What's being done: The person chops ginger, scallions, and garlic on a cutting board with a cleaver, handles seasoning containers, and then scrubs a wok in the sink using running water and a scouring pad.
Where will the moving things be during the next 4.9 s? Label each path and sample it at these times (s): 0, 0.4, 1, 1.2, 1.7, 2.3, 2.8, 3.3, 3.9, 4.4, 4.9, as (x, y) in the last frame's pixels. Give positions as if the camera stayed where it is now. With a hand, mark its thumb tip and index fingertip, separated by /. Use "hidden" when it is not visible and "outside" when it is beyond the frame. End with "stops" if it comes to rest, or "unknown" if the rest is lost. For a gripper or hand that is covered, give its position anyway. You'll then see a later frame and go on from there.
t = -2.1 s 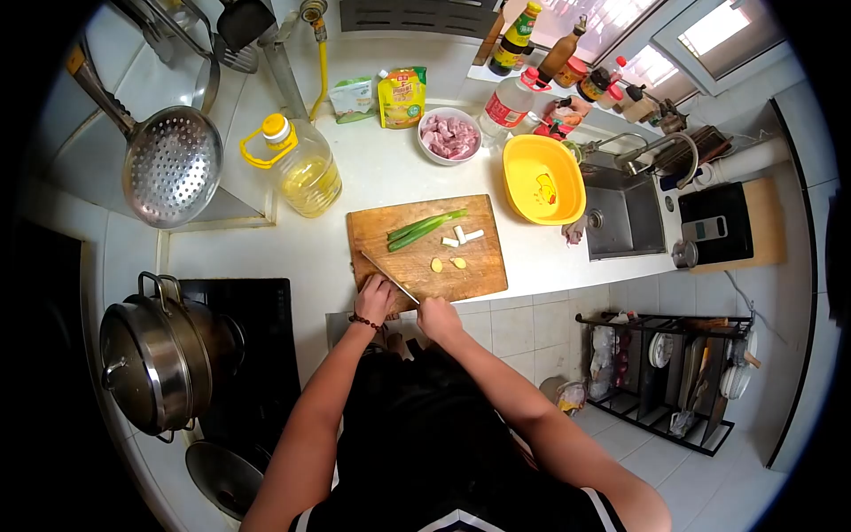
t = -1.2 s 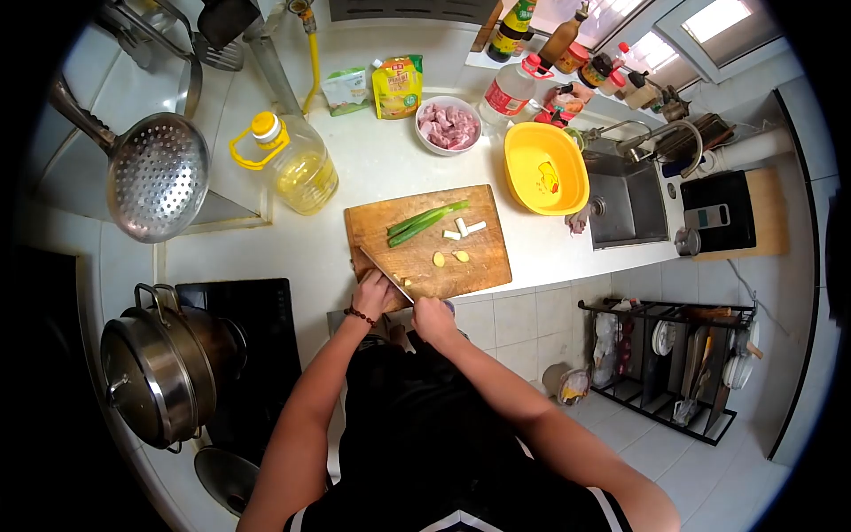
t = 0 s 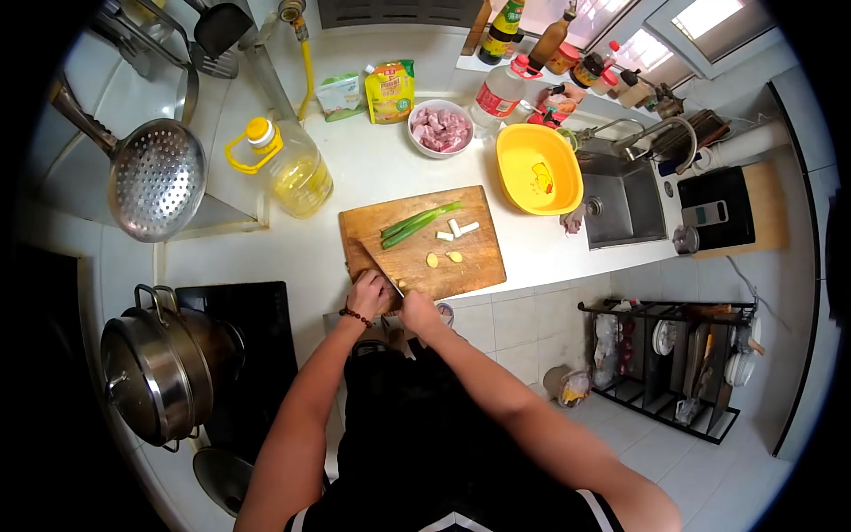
steel cleaver with black handle: (383, 273) (379, 266) (389, 266) (405, 263) (451, 242) (453, 286) (493, 250) (496, 254) (521, 253) (517, 244) (494, 248)
left hand: (384, 287)/(383, 281) (384, 287)/(382, 283) (392, 291)/(383, 280) (378, 288)/(365, 283) (400, 279)/(395, 266) (365, 256)/(363, 252) (417, 282)/(415, 264) (412, 267)/(408, 261) (462, 226)/(464, 217) (443, 244)/(438, 231) (401, 278)/(391, 261)
right hand: (406, 305)/(411, 305) (397, 298)/(405, 298) (409, 295)/(416, 293) (423, 291)/(432, 293) (465, 269)/(473, 280) (491, 280)/(476, 263) (525, 274)/(521, 267) (516, 277)/(513, 271) (534, 280)/(533, 284) (525, 269)/(526, 280) (494, 271)/(503, 273)

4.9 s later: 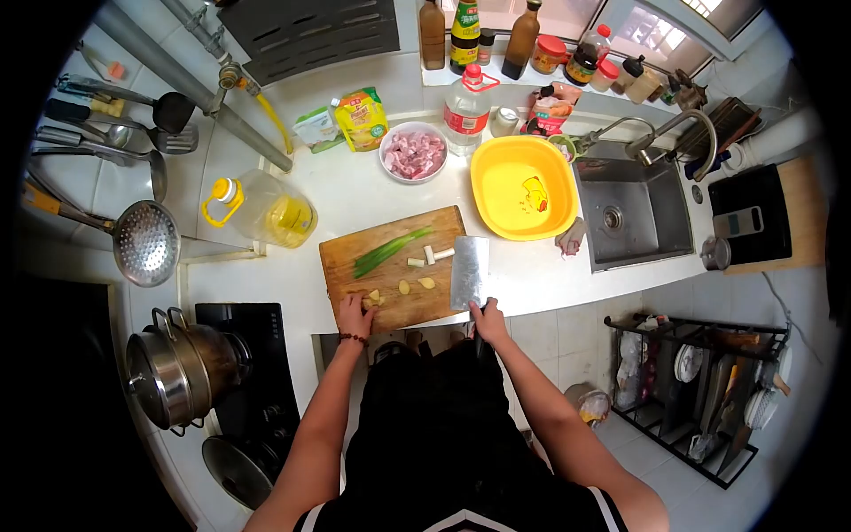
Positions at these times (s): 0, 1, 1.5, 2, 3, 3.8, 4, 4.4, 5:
left hand: (373, 306)/(364, 290) (376, 289)/(376, 284) (323, 261)/(318, 254) (535, 369)/(538, 361) (659, 454)/(659, 451) (695, 443)/(693, 439) (685, 413)/(683, 409) (619, 381)/(616, 378) (460, 338)/(447, 336)
right hand: (469, 301)/(484, 301) (387, 292)/(389, 280) (391, 296)/(391, 289) (550, 378)/(549, 366) (655, 458)/(653, 452) (704, 442)/(701, 438) (687, 413)/(684, 406) (664, 389)/(658, 386) (585, 355)/(578, 355)

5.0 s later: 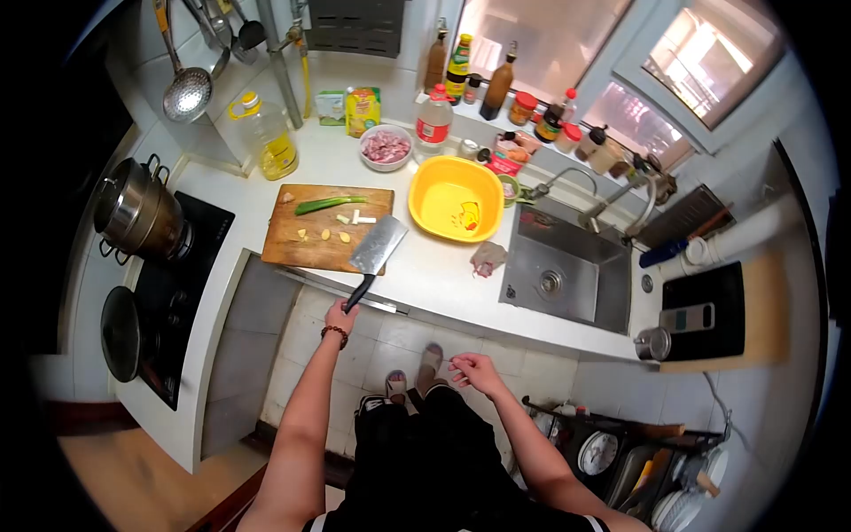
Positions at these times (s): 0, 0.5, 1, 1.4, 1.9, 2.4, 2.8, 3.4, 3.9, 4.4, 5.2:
steel cleaver with black handle: (378, 247) (375, 248) (390, 243) (386, 249) (384, 234) (371, 236) (378, 237) (375, 239) (380, 229) (387, 224) (377, 222)
teardrop-shaped ginger slice: (344, 237) (344, 237) (344, 237) (340, 239) (335, 226) hidden hidden hidden hidden hidden (326, 225)
short white scallion segment: (356, 215) (356, 215) (356, 215) (356, 215) (356, 215) (348, 223) (347, 226) (343, 234) hidden hidden (342, 228)
longer white scallion segment: (367, 221) (367, 221) (367, 221) (367, 221) (367, 221) (348, 235) (347, 232) (349, 232) (370, 217) (374, 223) (365, 242)
left hand: (353, 301)/(343, 297) (357, 300)/(351, 295) (341, 238)/(324, 209) (339, 237)/(337, 226) (343, 219)/(342, 201) (349, 230)/(348, 221) (346, 229)/(346, 212) (347, 234)/(351, 215) (366, 218)/(369, 202) (373, 223)/(372, 202) (363, 239)/(362, 231)
right hand: (456, 356)/(451, 357) (369, 288)/(386, 284) (392, 281)/(397, 278) (380, 289)/(388, 287) (384, 272)/(390, 267) (372, 273)/(379, 267) (374, 275)/(382, 271) (373, 277)/(381, 271) (375, 270)/(385, 266) (388, 262)/(398, 256) (382, 249)/(385, 244)

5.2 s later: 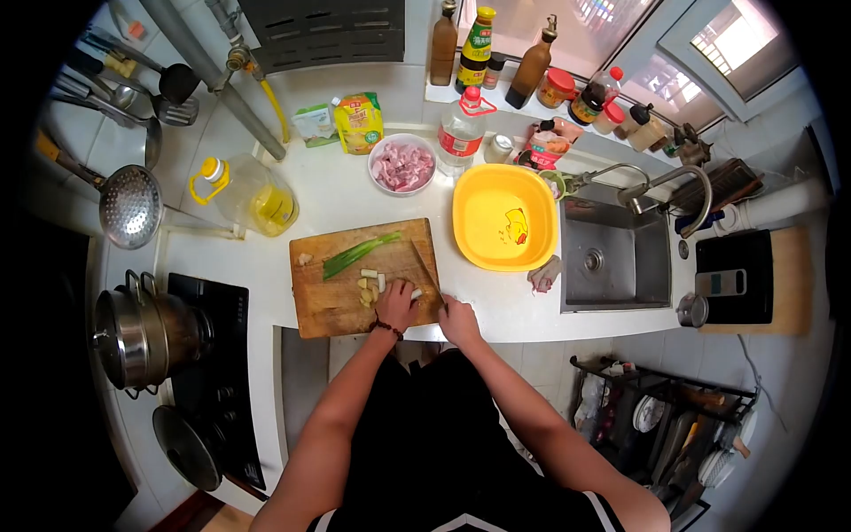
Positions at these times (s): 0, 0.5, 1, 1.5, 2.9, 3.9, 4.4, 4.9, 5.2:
steel cleaver with black handle: (427, 274) (417, 283) (417, 298) (412, 276) (414, 289) (411, 288) (402, 286) (419, 291) (440, 295)
right hand: (441, 306)/(442, 295) (427, 320)/(432, 310) (430, 335)/(435, 320) (426, 309)/(426, 304) (427, 320)/(427, 315) (424, 321)/(424, 317) (416, 320)/(419, 319) (430, 325)/(432, 327) (441, 325)/(441, 332)

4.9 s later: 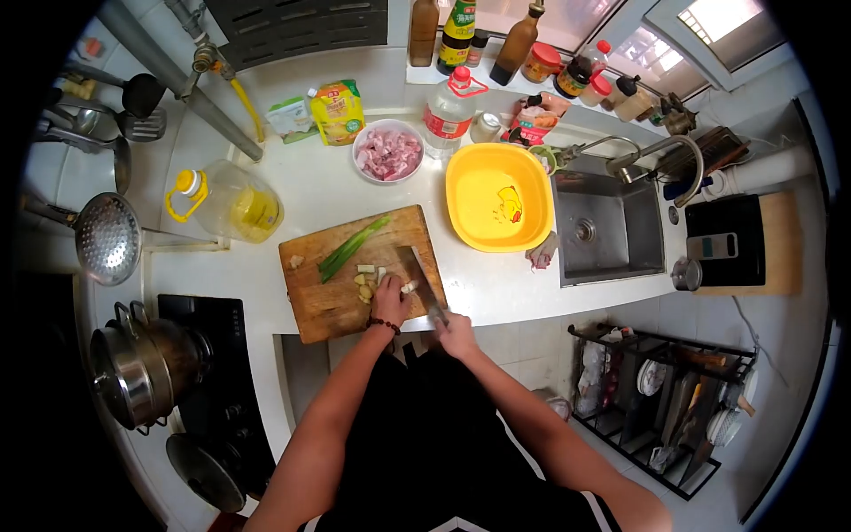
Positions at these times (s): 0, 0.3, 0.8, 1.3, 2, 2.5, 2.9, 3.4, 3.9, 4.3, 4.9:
steel cleaver with black handle: (420, 282) (441, 283) (429, 247) (416, 265) (322, 306) (321, 312) (326, 311) (404, 288) (421, 287) (418, 274) (435, 273)
unpeeled ginger chunk: (295, 262) (295, 262) (295, 262) (298, 269) (321, 306) (322, 310) (324, 308) (318, 296) (311, 284) stops
longer white scallion segment: (410, 287) (415, 284) (404, 255) stops
left hand: (405, 291)/(402, 282) (414, 287)/(411, 270) (399, 253)/(395, 242) (302, 265)/(298, 260) (328, 312)/(326, 300) (331, 313)/(327, 299) (329, 314)/(326, 301) (325, 291)/(319, 284) (365, 287)/(360, 272) (362, 297)/(350, 286) (374, 307)/(366, 297)
right hand: (436, 315)/(438, 317) (446, 314)/(447, 320) (436, 278)/(442, 290) (430, 304)/(434, 307) (348, 340)/(353, 335) (346, 346)/(350, 341) (349, 345)/(351, 338) (406, 324)/(410, 329) (425, 318)/(431, 333) (430, 306)/(435, 314) (449, 302)/(455, 311)

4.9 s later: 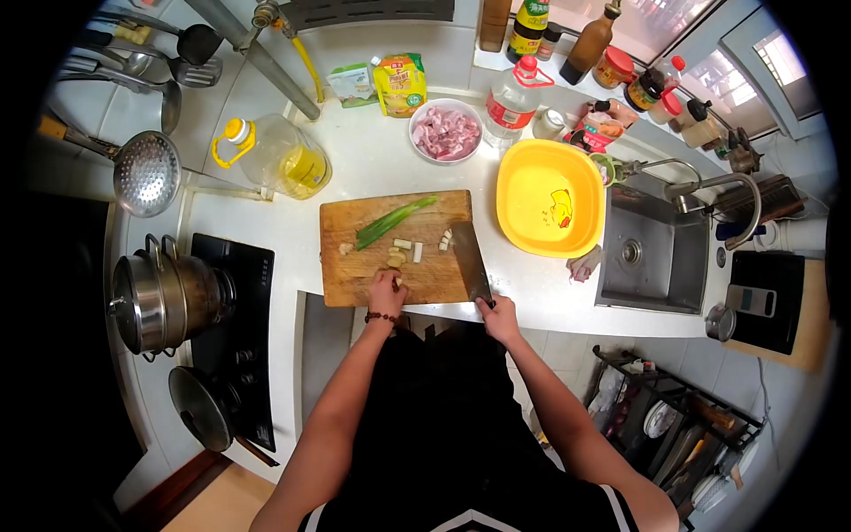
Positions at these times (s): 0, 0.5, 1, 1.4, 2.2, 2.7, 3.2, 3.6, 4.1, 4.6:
steel cleaver with black handle: (471, 262) (479, 252) (466, 254) (454, 258) (481, 260) (445, 258) (436, 265) (428, 267) (407, 261) (392, 236)
bunch of green scallion leaves: (387, 222) (387, 222) (387, 222) (387, 222) (387, 222) (387, 222) (393, 218) (370, 216) (359, 265) (359, 265)
unpeeled ginger chunk: (346, 247) (346, 247) (346, 247) (346, 247) (346, 247) (346, 247) (346, 247) (346, 247) (346, 247) (331, 217)
oval ginger slice: (395, 261) (395, 261) (395, 266) (395, 271) hidden hidden hidden (362, 282) hidden hidden
short pale scallion segment: (403, 243) (403, 243) (403, 243) (403, 243) (398, 253) (395, 260) (382, 262) (371, 265) stops
short white scallion segment: (418, 251) (418, 251) (418, 251) (418, 251) (410, 261) (405, 266) (383, 276) stops
left hand: (403, 284)/(398, 273) (452, 259)/(451, 248) (398, 257)/(387, 250) (391, 256)/(383, 247) (425, 244)/(424, 236) (404, 268)/(405, 255) (383, 239)/(372, 219) (369, 229)/(361, 221) (349, 264)/(344, 257) (332, 221)/(330, 211)
right hand: (478, 295)/(483, 305) (484, 285)/(488, 295) (476, 289)/(480, 294) (463, 292)/(469, 300) (483, 296)/(487, 302) (457, 293)/(462, 300) (444, 303)/(449, 312) (434, 302)/(438, 317) (413, 293)/(419, 307) (399, 265)/(405, 280)

